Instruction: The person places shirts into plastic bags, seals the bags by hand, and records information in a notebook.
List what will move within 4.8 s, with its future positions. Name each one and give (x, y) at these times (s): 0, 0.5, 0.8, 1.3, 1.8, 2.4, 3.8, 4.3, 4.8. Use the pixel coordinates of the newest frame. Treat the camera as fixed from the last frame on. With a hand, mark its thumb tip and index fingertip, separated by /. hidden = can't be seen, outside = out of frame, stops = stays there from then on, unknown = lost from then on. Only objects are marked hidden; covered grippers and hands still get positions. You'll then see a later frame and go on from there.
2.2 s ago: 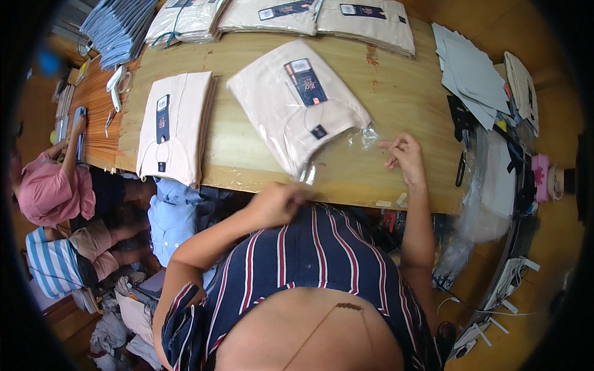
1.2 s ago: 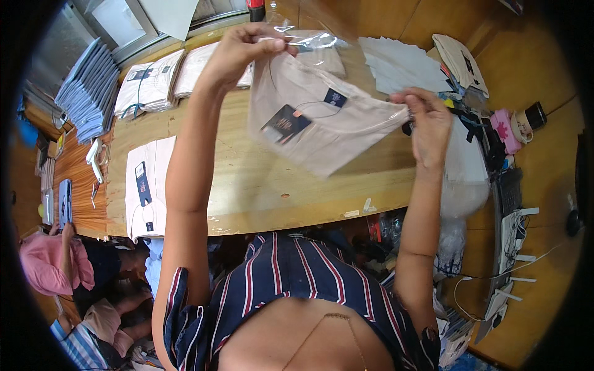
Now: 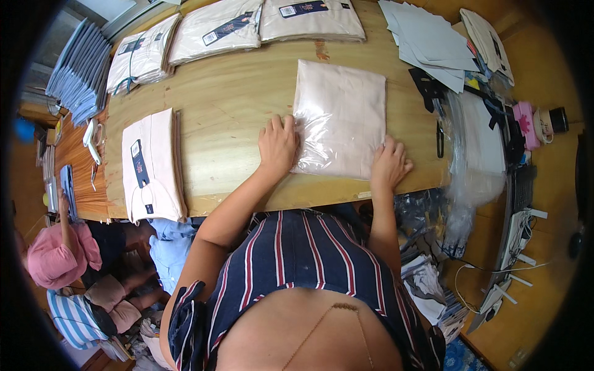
pale pink shirt in clear plastic bag: (340, 119) (340, 116) (337, 121) (352, 134) (328, 147) hidden (318, 153) (326, 154) (295, 149)
left hand: (295, 136)/(295, 129) (323, 150)/(324, 123) (293, 176)/(288, 147) (281, 124)/(279, 118) (329, 115)/(317, 91) unknown
right hand: (380, 149)/(382, 142) (349, 148)/(356, 127) (376, 186)/(388, 161) (420, 148)/(424, 138) (345, 101)/(356, 84) unknown

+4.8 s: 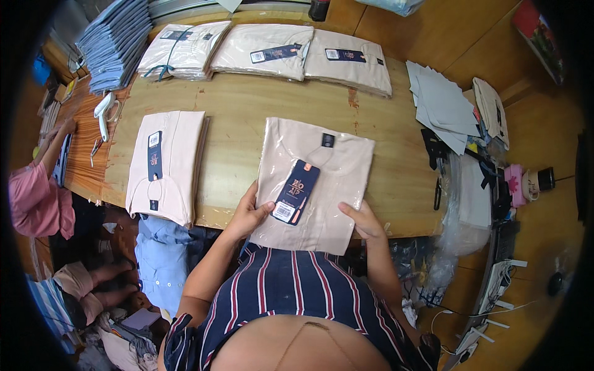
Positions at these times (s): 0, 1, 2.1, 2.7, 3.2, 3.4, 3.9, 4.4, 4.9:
pale pink shirt in clear plastic bag: (313, 184) (120, 132) stops
folded pale pink shirt with tags: (167, 167) (167, 167) (168, 165) (316, 176) (317, 174) (316, 173) (324, 166) stops
clear plastic bag: hidden hidden hidden hidden hidden (470, 201) (424, 193) (394, 177) (394, 174)
white paper sheet: hidden hidden hidden (472, 191) (472, 191) (474, 193) (428, 188) (397, 167) (400, 165)
left hand: (275, 204)/(268, 178) (130, 177)/(125, 175) (137, 192)/(126, 190) (283, 228)/(277, 213) (282, 218)/(277, 203) (298, 224)/(296, 207) (380, 195)/(393, 181) (375, 167)/(385, 155) (397, 229)/(418, 213)
right hand: (341, 206)/(339, 190) (270, 181)/(263, 175) (180, 191)/(177, 184) (344, 218)/(346, 195) (443, 174)/(444, 172) (458, 196)/(463, 196) (399, 194)/(403, 191) (414, 226)/(419, 211) (417, 231)/(421, 222)

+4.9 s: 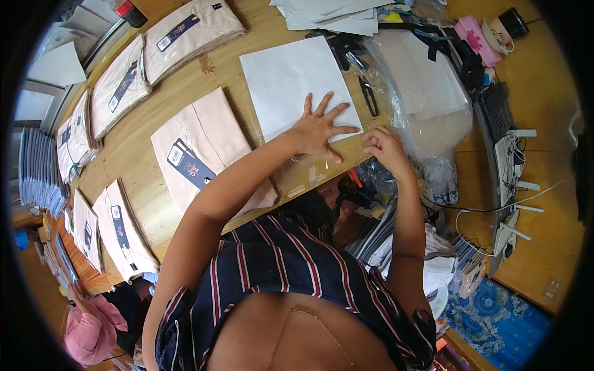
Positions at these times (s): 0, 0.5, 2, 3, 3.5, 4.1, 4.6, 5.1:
clear plastic bag: (302, 104) (301, 102) (305, 104) (301, 106) (301, 107) (299, 109) (304, 114) (325, 150)
white paper sheet: (299, 91) hidden (297, 88) (295, 96) hidden hidden hidden (315, 139)
right hand: (369, 150)/(368, 137) (369, 145)/(369, 134) (372, 159)/(374, 152) (352, 158)/(352, 148) (357, 177)/(357, 168) (330, 169)/(322, 154) (343, 197)/(342, 194) (374, 194)/(376, 184)

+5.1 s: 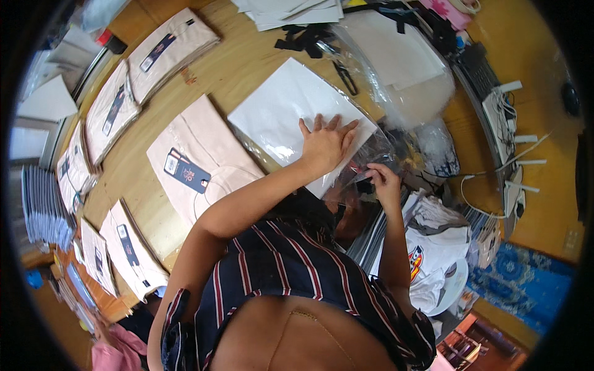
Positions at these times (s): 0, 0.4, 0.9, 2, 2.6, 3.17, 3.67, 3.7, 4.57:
clear plastic bag: (314, 137) (331, 151) (210, 118) (221, 163) (221, 158) (158, 165) (157, 131) (157, 129) (160, 81)
white paper sheet: (299, 125) (324, 143) (367, 22) outside stops
left hand: (351, 136)/(353, 122) (288, 100)/(273, 88) (151, 188)/(142, 190) (224, 93)/(223, 71) (232, 96)/(227, 78) (126, 81)/(131, 71) unknown
right hand: (370, 172)/(370, 162) (363, 165)/(365, 156) (399, 52)/(403, 47) (263, 144)/(270, 118) (254, 134)/(260, 113) (213, 119)/(211, 110) (103, 37)/(105, 39) (101, 20)/(103, 18) (180, 70)/(172, 41)

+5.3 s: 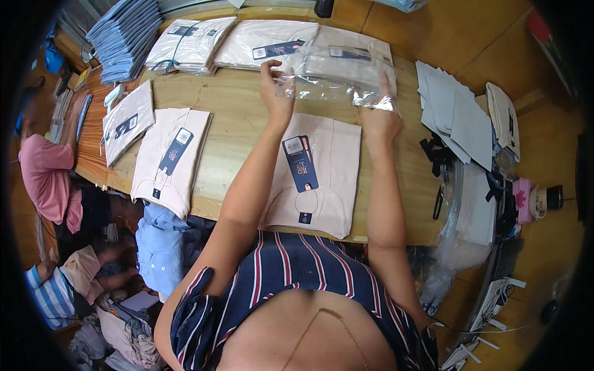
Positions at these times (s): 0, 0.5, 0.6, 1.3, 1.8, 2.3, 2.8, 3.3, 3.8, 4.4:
folded pale pink shirt with tags: (314, 174) (314, 174) (314, 174) (314, 174) (310, 180) (296, 169) (302, 182) (322, 176) (368, 155) (357, 168)
clear plastic bag: (336, 74) (326, 88) (325, 89) (326, 94) (314, 134) (296, 166) (312, 183) (327, 174) (366, 161) (356, 171)
left hand: (294, 71)/(283, 66) (278, 102)/(280, 98) (277, 104)/(279, 101) (274, 120)/(274, 118) (260, 180)/(257, 176) (247, 231)/(241, 231) (345, 184)/(353, 177) (361, 118)/(362, 113) (310, 174)/(315, 172) (310, 165)/(313, 173)
right hand: (370, 103)/(382, 74) (361, 116)/(360, 108) (361, 119)/(359, 112) (362, 137)/(366, 134) (357, 191)/(362, 188) (338, 224)/(345, 223) (406, 232)/(409, 225) (382, 195)/(383, 190) (396, 216)/(392, 210) (395, 212)/(391, 213)

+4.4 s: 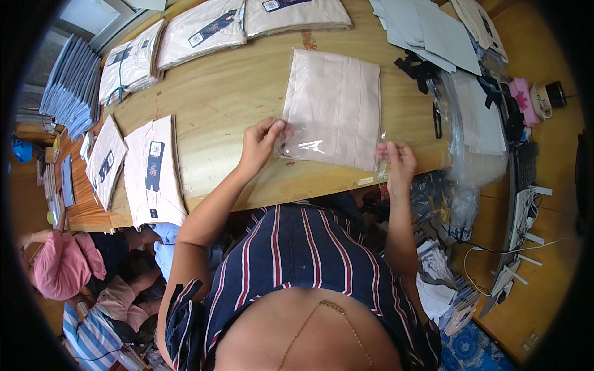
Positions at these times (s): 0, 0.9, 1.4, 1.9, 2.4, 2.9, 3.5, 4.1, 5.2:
folded pale pink shirt with tags: (332, 109) (333, 105) (329, 104) (325, 97) (337, 97) (325, 141) (321, 140) (321, 143) (105, 161)
clear plastic bag: (332, 112) (333, 105) (329, 104) (325, 97) (338, 97) (324, 139) (320, 135) (320, 141) (103, 163)
left hand: (281, 125)/(287, 131) (288, 113)/(285, 103) (308, 136)/(288, 108) (273, 139)/(278, 123) (241, 78)/(238, 79) (327, 117)/(321, 94) unknown
right hand: (391, 143)/(387, 145) (380, 126)/(385, 114) (377, 138)/(389, 124) (362, 156)/(371, 135) (416, 90)/(438, 71) (332, 101)/(341, 82) (332, 104)/(340, 87) (335, 102)/(344, 84) (236, 84)/(235, 73)

